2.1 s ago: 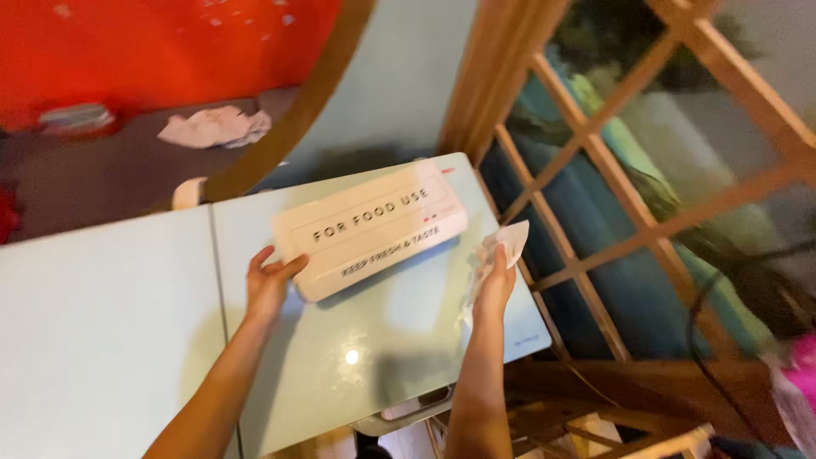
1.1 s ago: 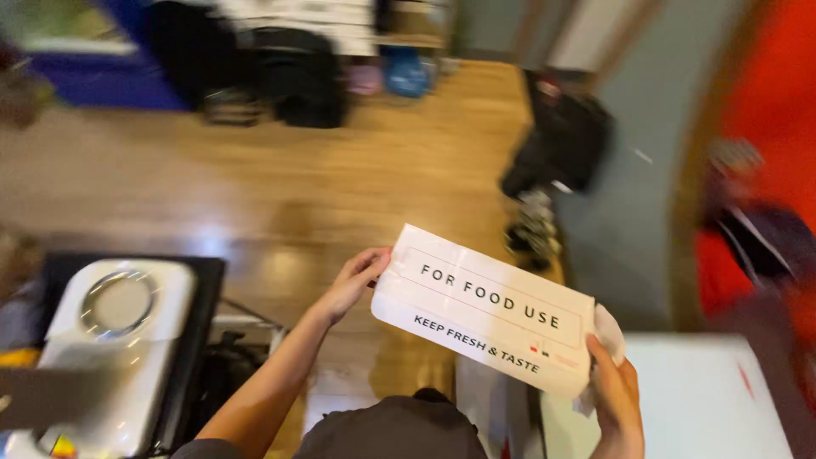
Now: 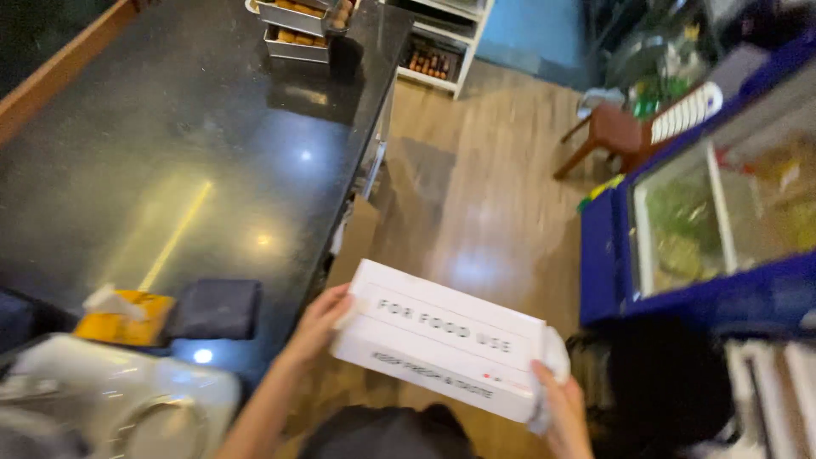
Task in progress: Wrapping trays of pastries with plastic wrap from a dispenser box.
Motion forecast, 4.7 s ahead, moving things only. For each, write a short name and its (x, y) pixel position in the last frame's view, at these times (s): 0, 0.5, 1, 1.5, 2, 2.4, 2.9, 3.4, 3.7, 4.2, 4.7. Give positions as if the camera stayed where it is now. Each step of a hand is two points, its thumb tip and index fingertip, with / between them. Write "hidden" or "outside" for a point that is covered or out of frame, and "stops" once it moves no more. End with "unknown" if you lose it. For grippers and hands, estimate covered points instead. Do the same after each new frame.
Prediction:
white plastic wrap dispenser box: (441, 342) (267, 172) (57, 145) (57, 145) (47, 205) (1, 223) outside outside outside (8, 292) (13, 232)
crumpled white wipe: (555, 361) (342, 111) (39, 30) outside outside stops
large half-filled metal tray of pastries: hidden outside outside outside outside outside outside outside outside outside (114, 68)
left hand: (348, 300)/(355, 288) (186, 216)/(178, 214) (41, 245)/(21, 263) (62, 324)/(54, 338) (60, 275)/(27, 296) (19, 301)/outside outside outside outside outside outside
right hand: (539, 367)/(534, 357) (335, 110)/(328, 113) (39, 41)/(51, 39) outside outside (56, 142)/(47, 133) (166, 116)/(157, 111) outside/(177, 9) outside/(173, 19) (179, 8)/(195, 25) (174, 49)/(177, 58)

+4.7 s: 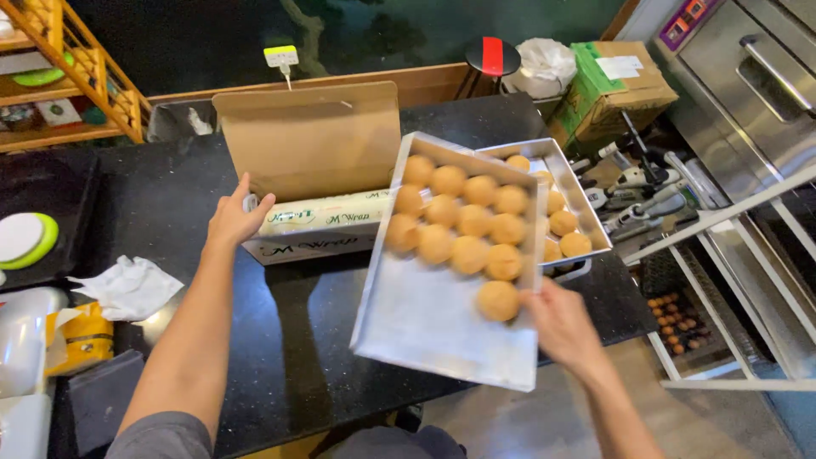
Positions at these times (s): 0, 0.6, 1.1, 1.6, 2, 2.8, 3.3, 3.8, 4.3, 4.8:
white plastic wrap dispenser box: (319, 204) (296, 191) (306, 193) stops
large half-filled metal tray of pastries: (453, 259) (516, 287) (652, 350) (599, 284) (589, 290) stops
small metal tray of pastries: (558, 204) (558, 204) (558, 204) (558, 204) (558, 204) (437, 277) (328, 311) (314, 326) (294, 316) (298, 310)
left hand: (270, 200)/(240, 174) (314, 235)/(300, 219) (375, 233)/(370, 219) (348, 244)/(336, 230) (384, 237)/(376, 232) (395, 336)/(391, 286) (291, 372)/(294, 332) (197, 238)/(178, 252) (223, 235)/(215, 246) (217, 244)/(206, 252)
right hand: (527, 293)/(520, 294) (598, 340)/(589, 342) (697, 408)/(692, 415) (653, 319)/(652, 328) (659, 205)/(659, 206) (494, 264)/(500, 256) (376, 300)/(385, 290) (354, 242)/(375, 219) (346, 288)/(348, 284) (349, 286)/(353, 282)

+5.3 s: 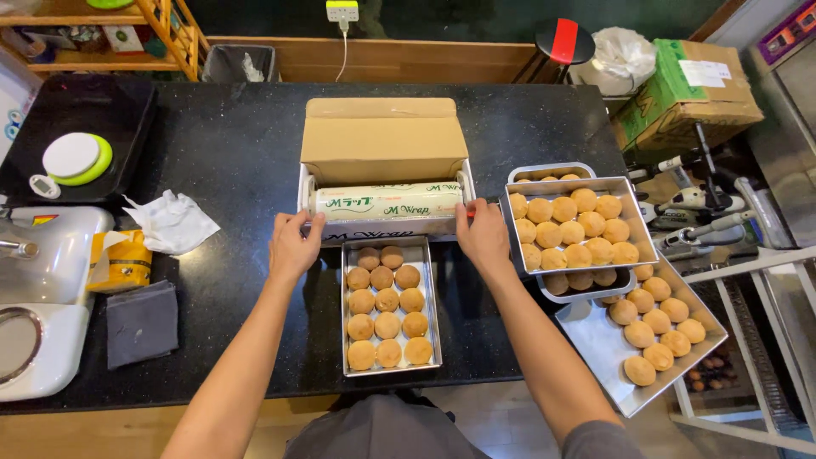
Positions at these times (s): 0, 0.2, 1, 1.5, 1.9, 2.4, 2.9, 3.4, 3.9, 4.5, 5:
sheet of clear plastic wrap: hidden hidden (392, 209) (380, 290) (422, 366) (425, 349) (422, 336) stops
left hand: (321, 217)/(311, 221) (324, 217)/(317, 221) (319, 185)/(319, 200) (193, 307)/(204, 321) outside (352, 410)/(340, 426) (371, 371)/(370, 383) (378, 243)/(370, 243) (481, 247)/(486, 239) (362, 270)/(366, 274) (374, 266)/(375, 270)
right hand: (459, 206)/(471, 207) (454, 202)/(469, 212) (474, 183)/(475, 194) (603, 242)/(583, 254) outside (490, 423)/(500, 438) (475, 380)/(476, 393) (517, 273)/(502, 268) (501, 271)/(491, 268) (470, 269)/(465, 269) (472, 271)/(467, 270)

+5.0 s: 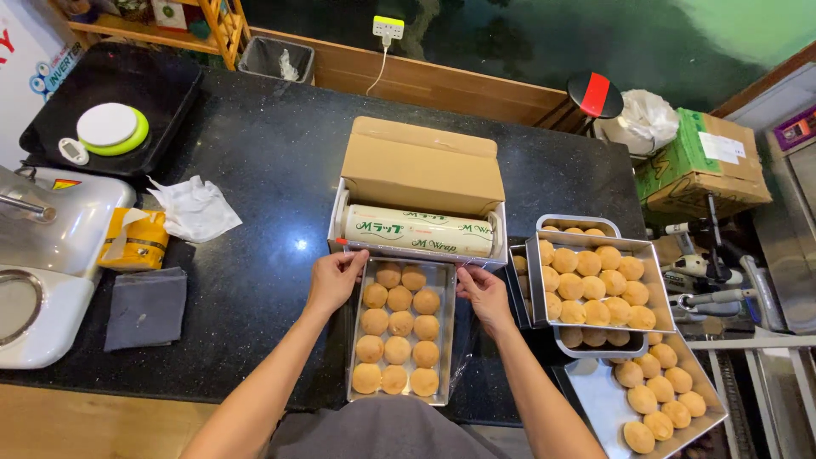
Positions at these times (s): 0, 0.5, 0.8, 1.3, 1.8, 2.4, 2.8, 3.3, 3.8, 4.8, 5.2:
small metal tray of pastries: (400, 331) (400, 331) (400, 331) (396, 321) (408, 312) (408, 308) (383, 295) (408, 291) stops
sheet of clear plastic wrap: (403, 326) (399, 325) (394, 329) (394, 322) (406, 313) (408, 308) (383, 295) (408, 291) stops
left hand: (366, 253)/(364, 258) (351, 248)/(356, 262) (346, 258)/(353, 269) (348, 284)/(349, 273) (360, 289)/(362, 280) (360, 289)/(366, 264) (321, 312)/(324, 298) (357, 322)/(349, 331) (366, 320)/(366, 331) (366, 281)/(362, 284) (360, 281)/(355, 284)
right hand: (461, 272)/(455, 271) (456, 256)/(454, 264) (444, 267)/(441, 275) (445, 282)/(441, 275) (465, 279)/(456, 284) (460, 289)/(453, 262) (445, 317)/(439, 306) (460, 336)/(451, 347) (460, 336)/(459, 336) (459, 286)/(452, 290) (459, 287)/(454, 290)

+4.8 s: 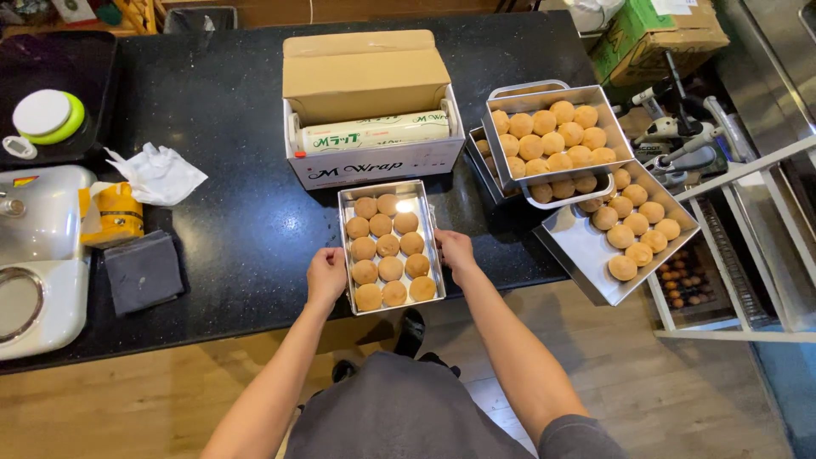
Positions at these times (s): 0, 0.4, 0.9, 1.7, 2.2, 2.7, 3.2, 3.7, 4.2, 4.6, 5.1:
small metal tray of pastries: (390, 246) (390, 246) (390, 246) (390, 249) (388, 246) (402, 239) (395, 256) (378, 247) (242, 302) (183, 293) (168, 272)
sheet of clear plastic wrap: (390, 246) (388, 247) (389, 247) (390, 249) (388, 246) (402, 239) (395, 256) (378, 247) (242, 302) (183, 293) (168, 272)
left hand: (341, 248)/(339, 253) (334, 249)/(332, 254) (335, 254)/(337, 233) (337, 221)/(341, 211) (350, 267)/(344, 257) (405, 311)/(350, 258) (357, 319)/(364, 287) (348, 223)/(331, 201) (211, 278)/(198, 267) (152, 265)/(149, 256) (205, 245)/(185, 230)
right hand: (435, 230)/(430, 236) (435, 231)/(431, 236) (445, 238)/(429, 223) (428, 216)/(424, 204) (444, 256)/(442, 243) (426, 299)/(455, 254) (455, 298)/(443, 268) (403, 226)/(414, 198) (261, 283)/(271, 248) (208, 265)/(220, 241) (356, 256)/(358, 260)

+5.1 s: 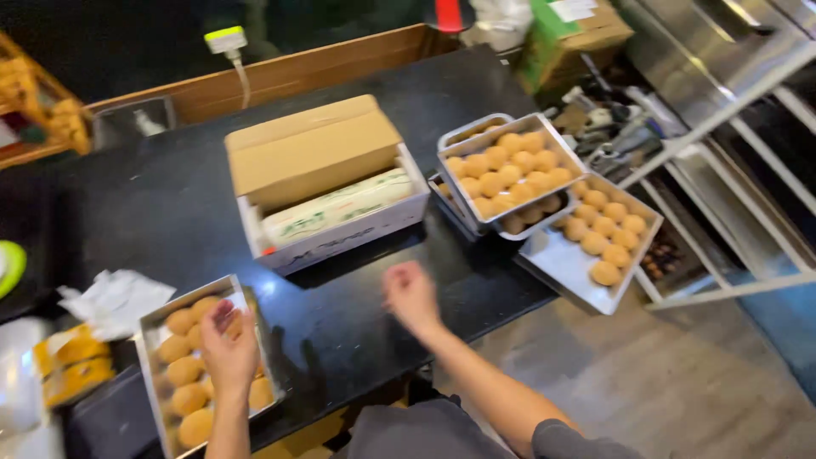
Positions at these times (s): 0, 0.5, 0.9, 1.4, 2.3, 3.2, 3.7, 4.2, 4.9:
small metal tray of pastries: (513, 168) (538, 152) (527, 195) (430, 303) (456, 325) stops
sheet of clear plastic wrap: hidden hidden hidden hidden hidden (458, 226) (471, 328) (467, 324) (452, 318)
left hand: (248, 312)/(224, 305) (375, 237)/(356, 217) (312, 268)/(288, 259) (322, 251)/(310, 256) (326, 230)/(318, 240) (348, 283)/(359, 293) outside (430, 397)/(433, 415) (360, 288)/(362, 286)
right hand: (389, 273)/(390, 277) (555, 182)/(551, 201) (576, 202)/(572, 201) (471, 278)/(471, 278) (437, 170)/(455, 173) (596, 157)/(584, 157) (588, 369)/(593, 374) (547, 339)/(550, 348) (386, 269)/(384, 260)

